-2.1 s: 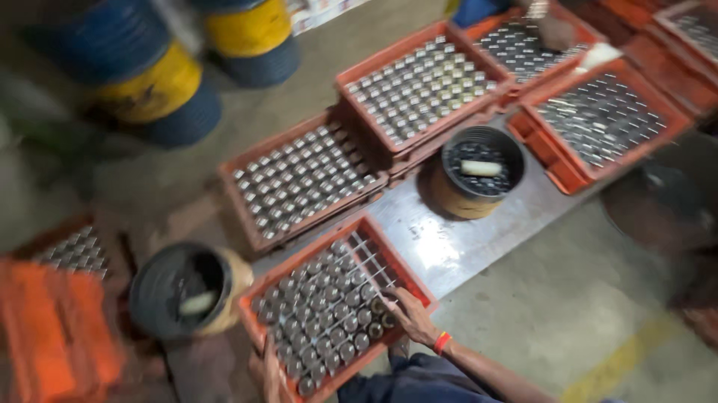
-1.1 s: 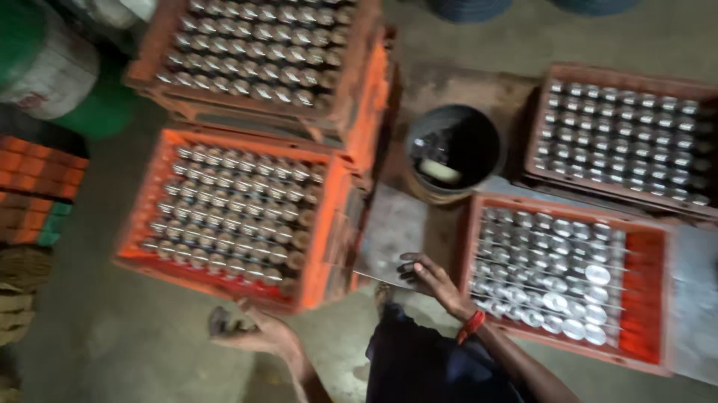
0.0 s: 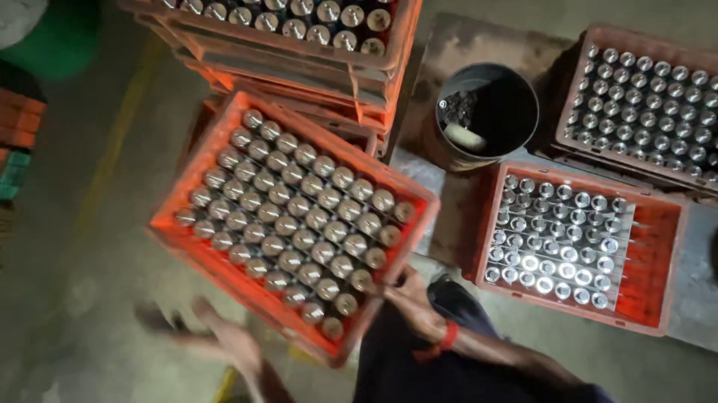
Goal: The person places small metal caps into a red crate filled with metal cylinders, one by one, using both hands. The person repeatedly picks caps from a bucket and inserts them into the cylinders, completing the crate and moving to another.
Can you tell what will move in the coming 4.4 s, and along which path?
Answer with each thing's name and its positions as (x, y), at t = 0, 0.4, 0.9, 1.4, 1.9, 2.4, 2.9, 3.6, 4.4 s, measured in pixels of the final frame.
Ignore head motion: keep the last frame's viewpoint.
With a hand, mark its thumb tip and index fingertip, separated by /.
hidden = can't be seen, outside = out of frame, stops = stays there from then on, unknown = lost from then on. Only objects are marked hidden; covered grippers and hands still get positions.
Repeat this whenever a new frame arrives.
red crate of metal cylinders: (294, 222) (388, 266) (556, 322) (588, 280) (588, 257) (590, 256) (607, 246) stops
left hand: (211, 288)/(163, 296) (288, 246)/(278, 225) (435, 297)/(429, 278) (466, 247)/(464, 234) (463, 231)/(459, 218) (470, 221)/(467, 213) (453, 227)/(426, 216) (425, 216)/(405, 219) (441, 211)/(419, 213)
right hand: (382, 285)/(388, 265) (491, 277)/(479, 271) (636, 368)/(615, 360) (650, 311)/(634, 304) (654, 266)/(641, 274) (669, 272)/(652, 269) outside (683, 276)/(695, 253) (712, 263)/(700, 259)

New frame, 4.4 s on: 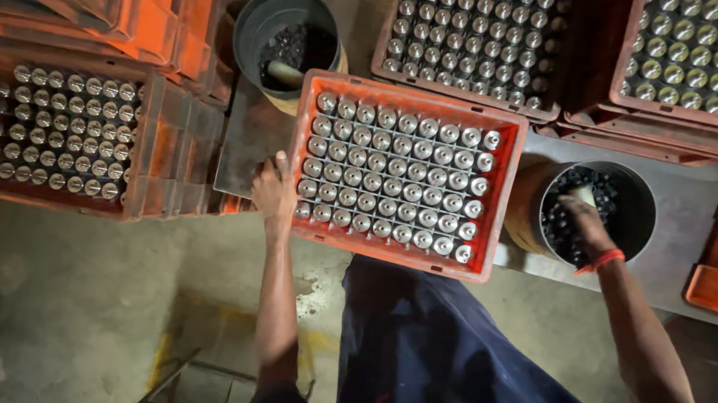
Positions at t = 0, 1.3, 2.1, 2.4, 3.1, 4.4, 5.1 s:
handful of small dark caps: hidden (325, 221) (289, 215) (290, 210) (299, 200) (301, 193) (301, 188)
left hand: (281, 155)/(274, 160) (335, 204)/(350, 202) (274, 200)/(280, 188) (276, 196)/(282, 181) (288, 184)/(293, 167) (288, 178)/(293, 161) (290, 173)/(298, 156)
right hand: (559, 192)/(554, 189) (314, 198)/(311, 194) (325, 234)/(327, 221) (352, 210)/(349, 205) (351, 212)/(352, 202) (373, 172)/(374, 168) (339, 170)/(340, 153)

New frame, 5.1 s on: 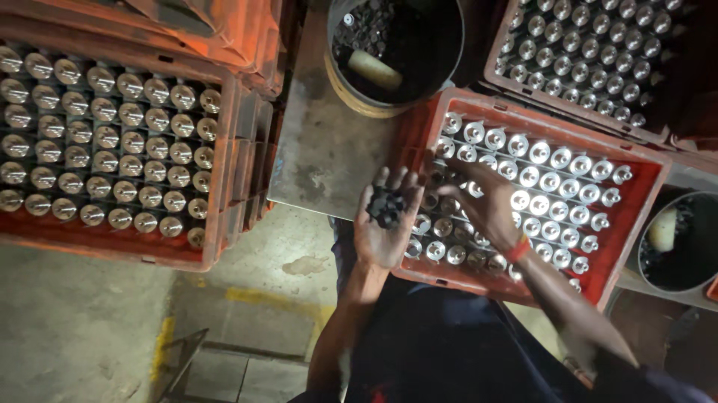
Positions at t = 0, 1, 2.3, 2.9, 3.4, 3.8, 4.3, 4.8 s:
handful of small dark caps: (386, 206) (393, 213) (396, 216) (403, 226) (392, 253) (422, 259) (405, 266) (397, 257)
left hand: (368, 186)/(384, 169) (386, 187)/(404, 181) (389, 192)/(405, 193) (400, 203)/(415, 191) (384, 231)/(399, 234) (427, 251)/(431, 236) (402, 241)/(410, 255) (394, 230)/(405, 247)
right hand: (438, 190)/(440, 171) (439, 144)/(443, 135) (473, 140)/(470, 128) (460, 161)/(459, 144) (429, 263)/(430, 246) (439, 262)/(437, 244) (463, 250)/(458, 245) (446, 272)/(434, 255)

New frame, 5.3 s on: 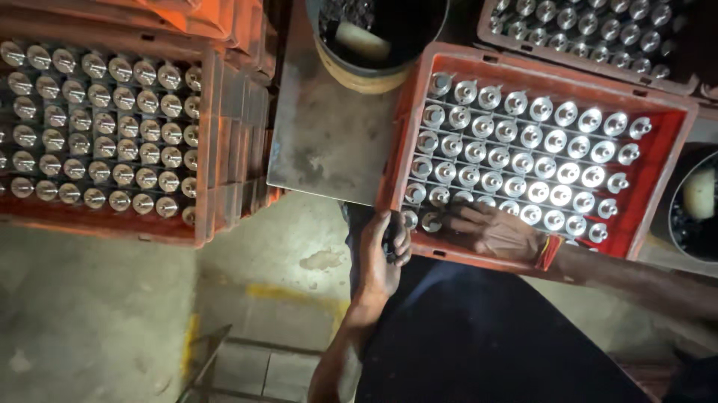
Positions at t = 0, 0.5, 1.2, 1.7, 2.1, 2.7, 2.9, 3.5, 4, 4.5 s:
handful of small dark caps: (392, 238) (413, 240) (437, 233) (431, 240) (466, 245) (478, 253) (468, 250) (504, 268) (495, 255) (482, 253)
left hand: (384, 213)/(401, 223) (415, 215)/(420, 217) (450, 229)/(451, 214) (427, 216)/(443, 222) (469, 225)/(470, 236) (490, 248)/(489, 231) (471, 230)/(483, 226) (514, 249)/(518, 240) (505, 237)/(513, 229) (480, 229)/(487, 238)
right hand: (478, 247)/(456, 233) (475, 230)/(476, 220) (461, 234)/(455, 221) (466, 247)/(467, 233) (494, 245)/(490, 233) (501, 254)/(492, 239) (514, 249)/(511, 238) (526, 257)/(518, 244) (528, 251)/(525, 239) (554, 270)/(549, 253)

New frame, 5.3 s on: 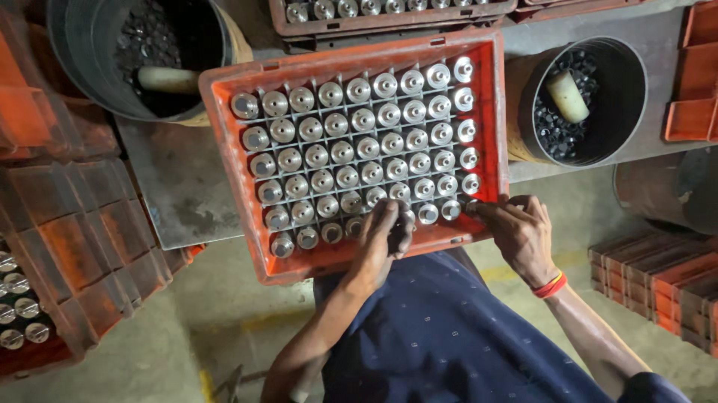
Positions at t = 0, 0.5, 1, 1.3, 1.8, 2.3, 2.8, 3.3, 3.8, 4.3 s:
handful of small dark caps: (397, 233) (383, 237) (285, 245) (311, 234) (288, 249) (289, 253) (322, 246) (327, 243) (399, 197) (316, 218)
left hand: (392, 205)/(405, 212) (389, 222)/(396, 215) (275, 235)/(284, 227) (311, 225)/(314, 210) (281, 226)/(291, 222) (281, 230)/(287, 228) (306, 224)/(311, 221) (313, 222)/(317, 219) (371, 188)/(390, 176) (299, 201)/(311, 196)
right hand: (484, 217)/(476, 205) (455, 220)/(454, 199) (330, 224)/(314, 200) (339, 232)/(324, 201) (350, 227)/(335, 194) (539, 92)/(539, 83) (512, 94)/(511, 79) (562, 74)/(554, 81) (412, 167)/(411, 168) (323, 189)/(312, 164)

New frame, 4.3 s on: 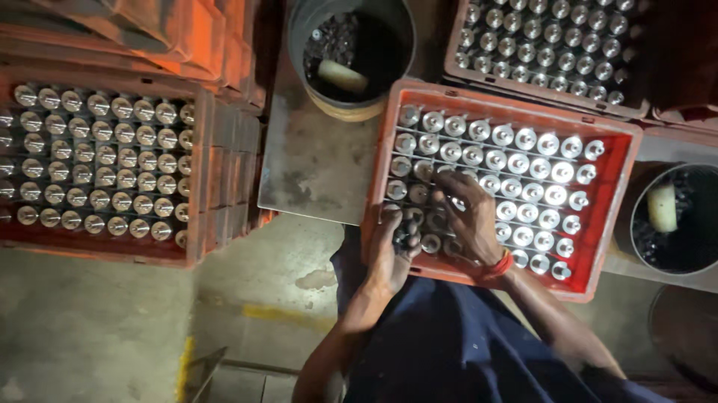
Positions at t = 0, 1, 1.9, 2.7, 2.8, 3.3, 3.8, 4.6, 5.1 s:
handful of small dark caps: (403, 234) (392, 229) (400, 225) (406, 218) (396, 220) (391, 221) (400, 239) (425, 249) (424, 245)
left hand: (395, 214)/(406, 214) (384, 208)/(399, 212) (392, 205)/(410, 204) (397, 199)/(411, 202) (388, 199)/(403, 199) (388, 199)/(403, 198) (398, 217)/(413, 218) (421, 223)/(429, 230) (427, 231)/(438, 220)
right hand: (432, 211)/(433, 187) (459, 177)/(459, 162) (451, 167)/(448, 157) (445, 181)/(448, 173) (455, 159)/(460, 144) (441, 137)/(442, 123) (462, 219)/(462, 204) (461, 234)/(458, 220) (461, 230)/(462, 208)

